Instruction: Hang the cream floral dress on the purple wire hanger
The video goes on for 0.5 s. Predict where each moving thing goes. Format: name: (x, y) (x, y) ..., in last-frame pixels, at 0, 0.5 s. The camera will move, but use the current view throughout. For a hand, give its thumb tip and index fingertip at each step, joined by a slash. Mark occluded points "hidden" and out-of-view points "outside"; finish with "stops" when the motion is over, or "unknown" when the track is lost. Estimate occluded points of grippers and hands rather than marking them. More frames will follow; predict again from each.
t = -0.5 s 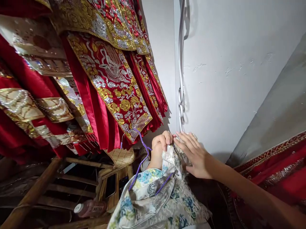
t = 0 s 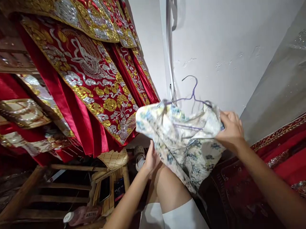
purple wire hanger: (192, 107) (173, 114)
left hand: (157, 138)/(169, 143) (170, 153)/(166, 145)
right hand: (206, 126)/(211, 107) (185, 140)/(183, 120)

